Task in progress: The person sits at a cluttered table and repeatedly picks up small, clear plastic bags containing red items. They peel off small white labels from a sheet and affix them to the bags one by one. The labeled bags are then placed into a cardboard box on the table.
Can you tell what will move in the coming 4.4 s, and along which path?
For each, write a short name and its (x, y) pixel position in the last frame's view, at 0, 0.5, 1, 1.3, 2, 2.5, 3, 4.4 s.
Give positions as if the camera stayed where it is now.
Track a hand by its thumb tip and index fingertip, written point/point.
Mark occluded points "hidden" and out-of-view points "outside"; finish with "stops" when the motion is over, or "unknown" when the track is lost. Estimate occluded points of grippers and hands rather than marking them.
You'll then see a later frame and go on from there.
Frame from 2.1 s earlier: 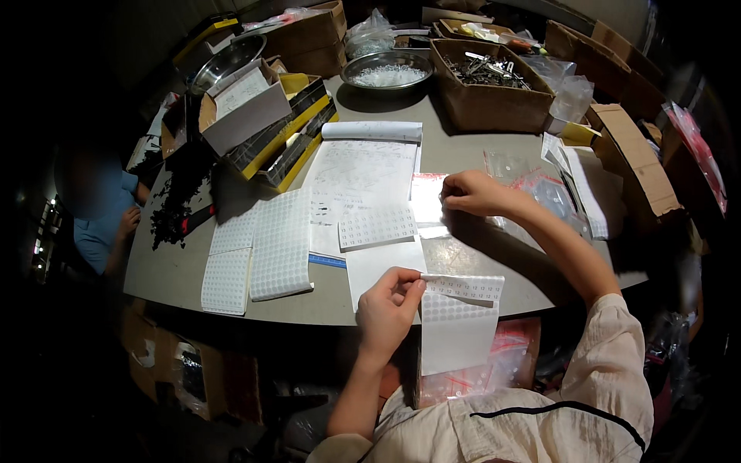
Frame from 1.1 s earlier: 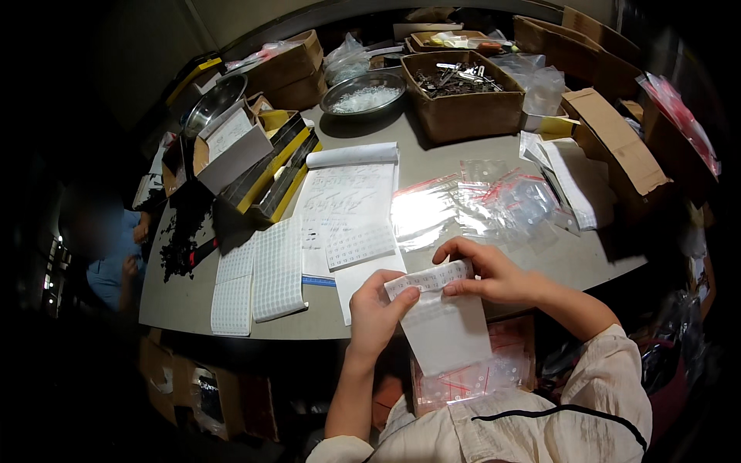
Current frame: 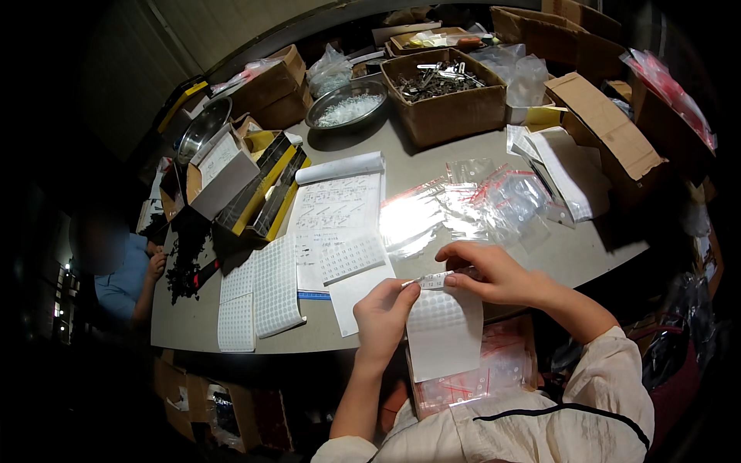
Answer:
white sheet of small round labels: (445, 324) (445, 318) (443, 311) stops
small clear zip bag with red strip: hidden hidden hidden hidden (427, 208) (422, 211) (455, 197) hidden
left hand: (415, 288)/(416, 286) (427, 267)/(423, 271) (430, 257)/(429, 260) (425, 254)/(424, 264) (430, 253)/(426, 267) (430, 253)/(430, 265) (429, 250)/(429, 262) (424, 251)/(424, 260)
right hand: (451, 283)/(445, 267) (456, 272)/(458, 260) (452, 266)/(458, 253) (457, 263)/(453, 253) (444, 185)/(449, 186) (438, 203)/(444, 193) (475, 185)/(477, 174) (445, 214)/(446, 207)

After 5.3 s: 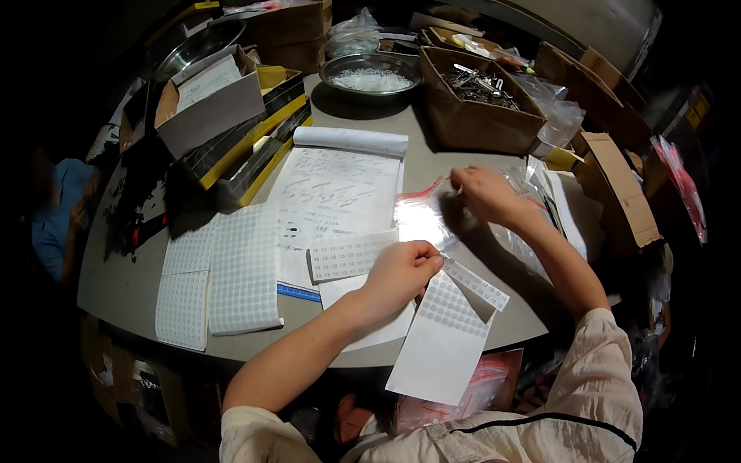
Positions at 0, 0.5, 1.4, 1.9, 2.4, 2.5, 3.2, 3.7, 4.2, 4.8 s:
white sheet of small round labels: (443, 333) (444, 337) (447, 337) (445, 350) stops
small clear zip bag with red strip: (435, 211) (468, 198) hidden hidden hidden hidden hidden hidden hidden hidden
small clear zip bag with red strip: hidden hidden (420, 217) (423, 220) (428, 215) (448, 218) hidden hidden hidden hidden
left hand: (440, 264)/(440, 270) (440, 265)/(439, 269) (440, 268)/(440, 271) (443, 278)/(440, 276) (443, 274)/(439, 271) (445, 271)/(441, 271) (447, 282)/(447, 262) stops
right hand: (459, 198)/(461, 183) (454, 266)/(455, 253) (467, 223)/(462, 213) (452, 202)/(450, 190) (452, 216)/(460, 198) (470, 218)/(481, 201) (482, 290)/(481, 275) (462, 292)/(459, 276) (475, 271)/(474, 259) (477, 230)/(473, 220)

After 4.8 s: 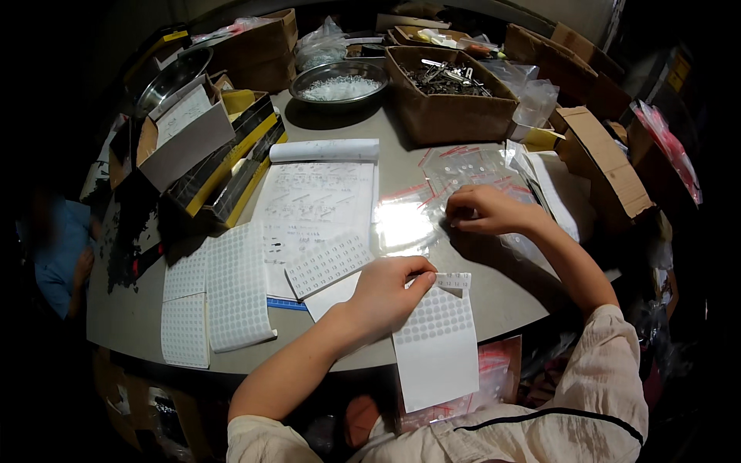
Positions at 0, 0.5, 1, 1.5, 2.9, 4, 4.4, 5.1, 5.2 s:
white sheet of small round labels: (437, 341) (439, 333) (440, 332) (436, 330) (440, 330) (451, 316) (451, 318) (453, 339) (461, 338)
small clear zip bag with red strip: hidden hidden hidden hidden hidden (404, 218) (421, 205) hidden hidden
left hand: (432, 278)/(430, 279) (428, 268)/(426, 270) (423, 263)/(420, 264) (422, 261)/(418, 263) (420, 258)/(416, 260) (418, 256)/(414, 262) (420, 258)/(416, 261) (449, 286)/(451, 285) (449, 289)/(452, 286)
right hand: (461, 222)/(456, 213) (455, 228)/(456, 216) (459, 274)/(447, 264) (438, 212)/(440, 204) (471, 265)/(458, 243) (444, 221)/(440, 208) (444, 207)/(448, 189) (475, 284)/(471, 271) (482, 277)/(479, 269)

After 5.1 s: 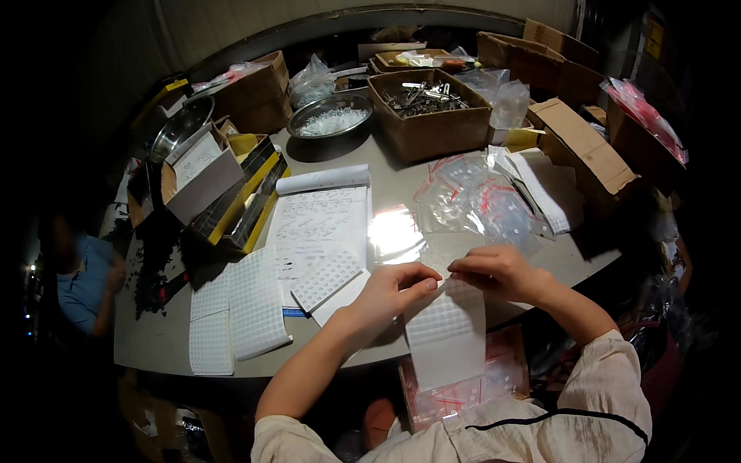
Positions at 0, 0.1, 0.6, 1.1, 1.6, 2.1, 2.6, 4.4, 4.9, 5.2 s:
white sheet of small round labels: (446, 332) (453, 330) (475, 339) (480, 350) (472, 348) (466, 349) (461, 346) (436, 346) (437, 342) (438, 340)
small clear zip bag with red strip: hidden hidden hidden hidden hidden hidden hidden (452, 234) (443, 226) (471, 237)
left hand: (434, 284)/(439, 285) (434, 287)/(440, 285) (437, 314)/(449, 297) (440, 324)/(445, 305) (463, 328)/(458, 304) (429, 317)/(436, 303) (436, 317)/(435, 306) (400, 291)/(398, 288) (401, 294)/(407, 281) (403, 292)/(405, 285)
right hand: (461, 281)/(454, 269) (465, 273)/(462, 266) (498, 302)/(479, 288) (518, 316)/(492, 306) (495, 310)/(480, 301) (502, 313)/(480, 305) (469, 314)/(461, 300) (468, 237)/(480, 227) (458, 229)/(464, 212) (477, 231)/(480, 217)

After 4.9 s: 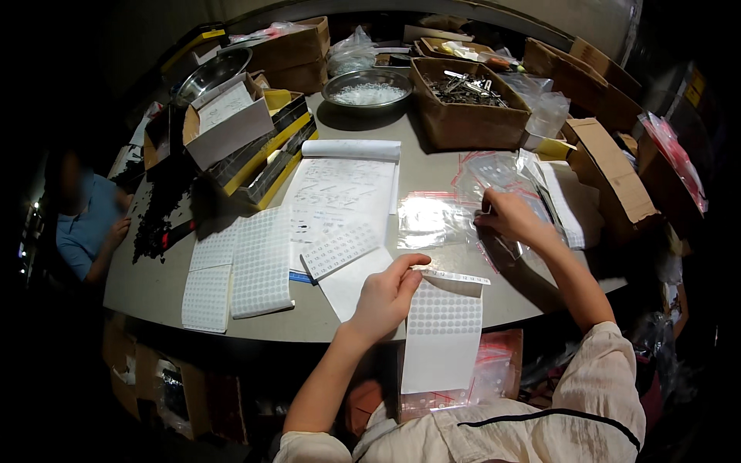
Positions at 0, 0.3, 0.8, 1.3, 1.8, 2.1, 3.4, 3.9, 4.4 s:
white sheet of small round labels: (443, 331) (444, 330) (442, 332) (442, 327) (440, 326) (443, 327) (458, 326) (452, 325) (449, 326)
small clear zip bag with red strip: (465, 218) (491, 234) hidden hidden hidden hidden hidden hidden hidden
small clear zip bag with red strip: hidden hidden (429, 216) (429, 216) (469, 215) hidden hidden hidden hidden
small clear zip bag with red strip: hidden hidden hidden hidden hidden hidden (425, 217) (429, 211) (452, 215)
left hand: (417, 276)/(425, 264) (419, 274)/(422, 268) (417, 273)/(413, 274) (411, 271)/(409, 275) (412, 270)/(411, 267) (412, 266)/(410, 265) (411, 270)/(417, 272) stops
right hand: (480, 223)/(488, 208) (498, 229)/(503, 216) (448, 279)/(435, 264) (454, 224)/(452, 218) (476, 213)/(480, 202) (457, 215)/(452, 204) (446, 271)/(439, 265) (440, 208)/(453, 199) (470, 213)/(474, 205)

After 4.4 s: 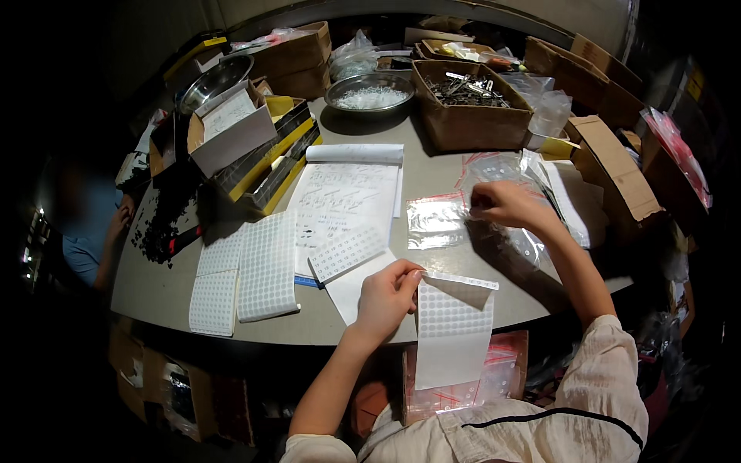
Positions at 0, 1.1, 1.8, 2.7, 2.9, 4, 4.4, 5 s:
small clear zip bag with red strip: hidden hidden hidden (432, 220) (434, 221) (470, 235) (481, 236) hidden
left hand: (418, 275)/(420, 277) (407, 269)/(405, 260) (431, 280)/(427, 278) (427, 279)/(421, 280) (427, 278)/(421, 279) (423, 278)/(418, 278) (422, 279)/(417, 276) (418, 272)/(414, 271)
right hand: (474, 215)/(479, 207) (467, 272)/(466, 259) (451, 279)/(450, 266) (459, 235)/(456, 227) (459, 220)/(461, 214) (494, 264)/(491, 251) (495, 263)/(502, 254) (465, 233)/(451, 204)

